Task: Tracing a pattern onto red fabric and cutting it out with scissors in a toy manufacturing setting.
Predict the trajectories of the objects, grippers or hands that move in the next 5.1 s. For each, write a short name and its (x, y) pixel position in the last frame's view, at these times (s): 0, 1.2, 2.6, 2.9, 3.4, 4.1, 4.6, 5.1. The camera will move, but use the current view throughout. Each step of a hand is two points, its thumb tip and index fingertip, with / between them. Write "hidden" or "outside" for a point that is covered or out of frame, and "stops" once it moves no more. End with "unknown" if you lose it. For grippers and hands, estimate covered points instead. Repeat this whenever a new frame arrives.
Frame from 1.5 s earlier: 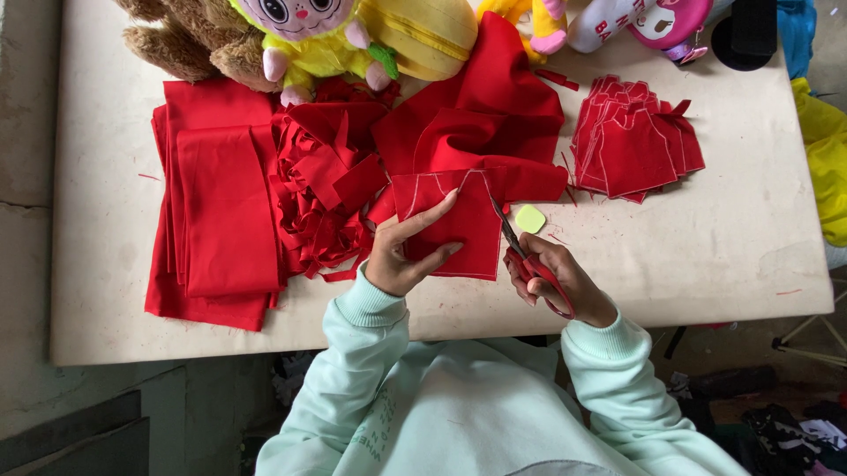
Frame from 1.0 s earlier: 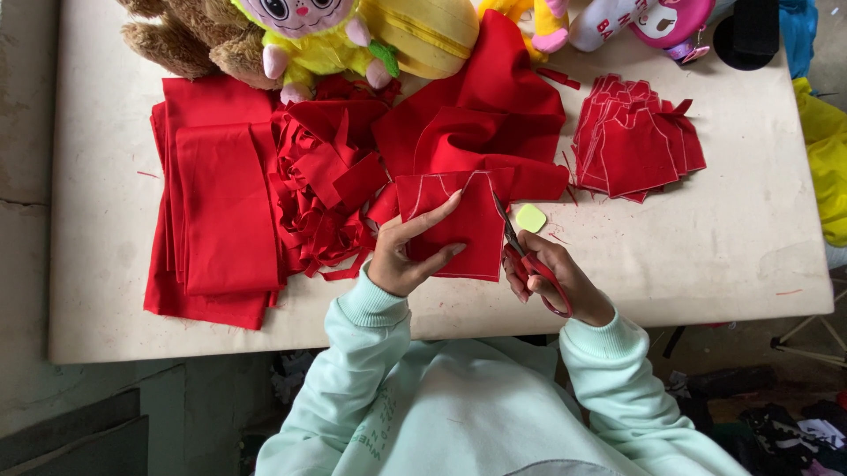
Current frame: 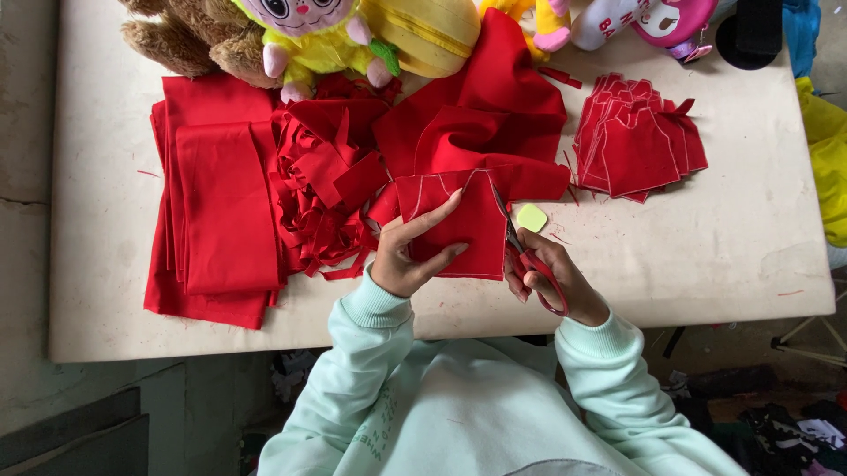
red-handled scissors: (520, 247) (523, 248) (524, 245) (523, 245) (525, 245) (528, 244) (531, 243) (551, 219)
red fabric piece with traced outline: (453, 225) (457, 225) (463, 230) (462, 231) (465, 234) (467, 235) (470, 235) (467, 247)
left hand: (464, 250)/(457, 202) (466, 251)/(459, 205) (473, 254)/(467, 205) (472, 253)/(466, 205) (475, 259)/(469, 210) (478, 260)/(474, 207) (478, 259)/(475, 211) (478, 261)/(486, 216)
right hand: (524, 280)/(510, 271) (522, 277)/(512, 271) (522, 271)/(511, 267) (520, 271)/(511, 266) (524, 271)/(513, 265) (530, 273)/(511, 262) (532, 269)/(512, 260) (538, 242)/(529, 233)

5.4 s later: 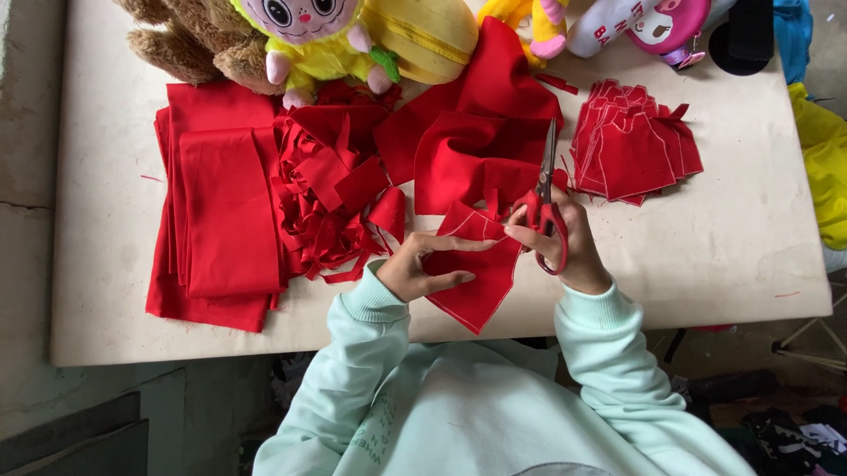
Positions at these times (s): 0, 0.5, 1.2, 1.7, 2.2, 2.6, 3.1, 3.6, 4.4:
red-handled scissors: (545, 201) (554, 197) (531, 220) (519, 246) stops
red fabric piece with traced outline: (470, 262) (458, 216) (429, 196) stops
left hand: (476, 274)/(493, 241) (431, 224)/(406, 174) (435, 220)/(420, 187) stops
right hand: (508, 226)/(520, 213) (508, 204)/(530, 179) (527, 250)/(513, 239) (518, 275)/(499, 257) (515, 274)/(498, 257) (517, 271)/(503, 257) stops

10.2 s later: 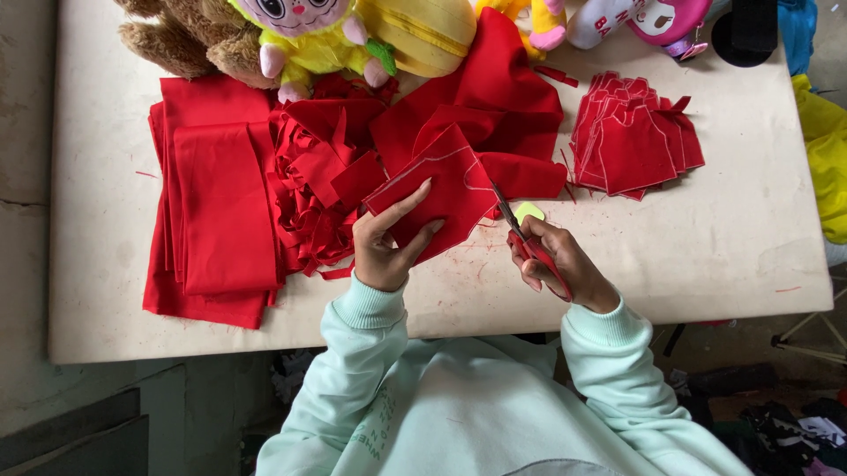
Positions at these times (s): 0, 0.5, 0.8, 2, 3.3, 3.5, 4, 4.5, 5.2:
red-handled scissors: (524, 241) (518, 239) (501, 229) (496, 260) stops
red fabric piece with traced outline: (435, 193) (436, 188) (449, 167) (410, 172) (427, 175) stops
left hand: (442, 224)/(424, 181) (421, 203)/(409, 170) (397, 198)/(384, 173) (450, 216)/(413, 180) (461, 210)/(421, 172) (462, 211)/(422, 171) (463, 211)/(424, 170) stops
right hand: (522, 271)/(515, 256) (514, 262)/(512, 256) (502, 234)/(494, 247) (497, 290)/(477, 271) (494, 276)/(479, 267) (498, 278)/(483, 266) stops

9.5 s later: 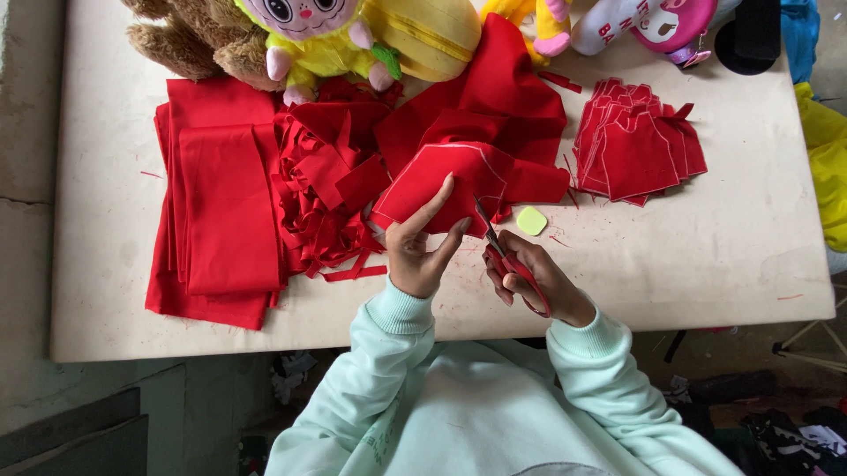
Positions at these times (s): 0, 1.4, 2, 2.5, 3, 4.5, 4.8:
red-handled scissors: (504, 257) (511, 253) (515, 249) (520, 250) (521, 247) (527, 248) (529, 249)
red fabric piece with traced outline: (445, 186) (443, 181) (445, 193) (449, 196) (455, 195) (468, 197) (473, 197)
left hand: (471, 222)/(446, 179) (452, 217)/(424, 179) (448, 222)/(423, 185) (452, 224)/(429, 185) (460, 230)/(430, 186) (457, 236)/(436, 195) (441, 231)/(433, 204)
right hand: (503, 282)/(490, 268) (509, 277)/(496, 265) (515, 273)/(498, 262) (520, 275)/(503, 262) (520, 269)/(503, 258) stops

